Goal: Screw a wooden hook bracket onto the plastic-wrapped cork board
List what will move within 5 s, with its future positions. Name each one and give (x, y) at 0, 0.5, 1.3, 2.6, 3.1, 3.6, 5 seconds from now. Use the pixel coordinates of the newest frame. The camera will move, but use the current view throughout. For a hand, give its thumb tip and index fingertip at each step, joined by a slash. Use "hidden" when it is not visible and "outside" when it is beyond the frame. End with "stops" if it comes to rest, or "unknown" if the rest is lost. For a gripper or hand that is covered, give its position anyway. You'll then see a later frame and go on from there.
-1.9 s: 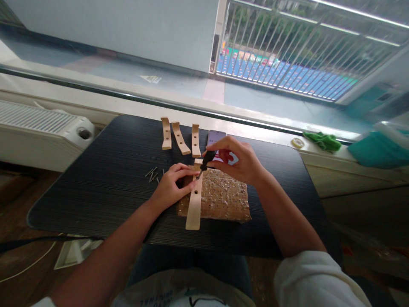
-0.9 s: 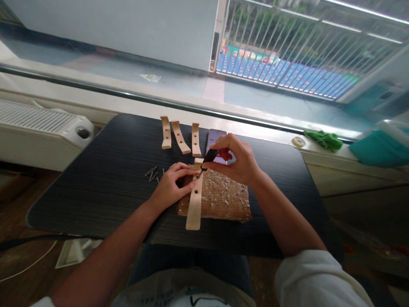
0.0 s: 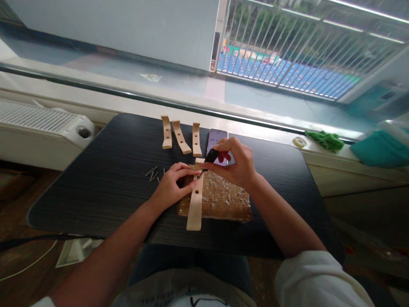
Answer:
right hand: (202, 163)/(213, 156) (201, 165)/(212, 154) (213, 160)/(209, 155) (208, 162)/(201, 152) (206, 164)/(204, 151) (206, 162)/(210, 150) (201, 161)/(215, 154)

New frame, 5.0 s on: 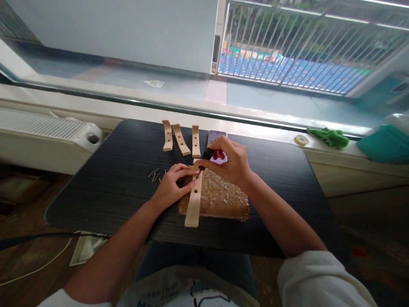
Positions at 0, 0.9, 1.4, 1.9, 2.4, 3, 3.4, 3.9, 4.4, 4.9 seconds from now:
right hand: (196, 161)/(209, 155) (207, 160)/(201, 153) (207, 161)/(206, 154) (206, 161)/(198, 152) (202, 163)/(199, 154) (199, 163)/(203, 151) (198, 161)/(206, 153) (197, 160)/(203, 152) (204, 162)/(199, 155) (208, 161)/(197, 154)

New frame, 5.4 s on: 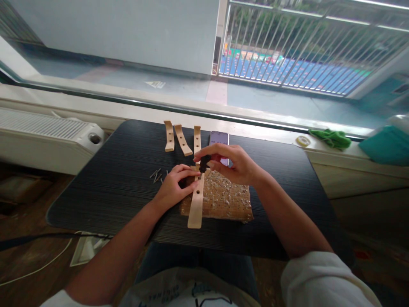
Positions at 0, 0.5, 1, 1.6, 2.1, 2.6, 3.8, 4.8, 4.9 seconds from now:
right hand: (209, 163)/(195, 157) (208, 164)/(195, 159) (206, 166)/(195, 158) (204, 167)/(198, 156) (202, 168)/(201, 157) (200, 167)/(204, 155) (199, 160)/(211, 153) (203, 165)/(201, 155) (203, 165)/(202, 155)

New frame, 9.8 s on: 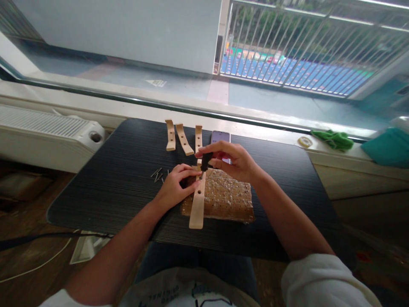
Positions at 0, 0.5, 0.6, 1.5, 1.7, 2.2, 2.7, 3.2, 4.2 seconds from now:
right hand: (209, 163)/(197, 153) (207, 165)/(199, 153) (206, 165)/(200, 153) (199, 164)/(209, 153) (199, 163)/(212, 154) (199, 164)/(209, 152) (205, 163)/(206, 153) (210, 160)/(208, 151) (207, 163)/(200, 152)

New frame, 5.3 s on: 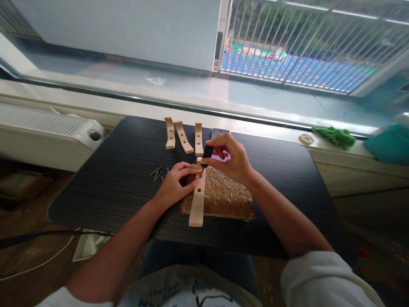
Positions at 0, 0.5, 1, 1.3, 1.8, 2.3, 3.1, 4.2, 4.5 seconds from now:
right hand: (200, 161)/(206, 147) (200, 160)/(209, 149) (200, 162)/(208, 153) (206, 160)/(206, 152) (206, 163)/(204, 151) (205, 162)/(198, 153) (211, 161)/(202, 155) (202, 163)/(203, 150) (200, 163)/(209, 152)

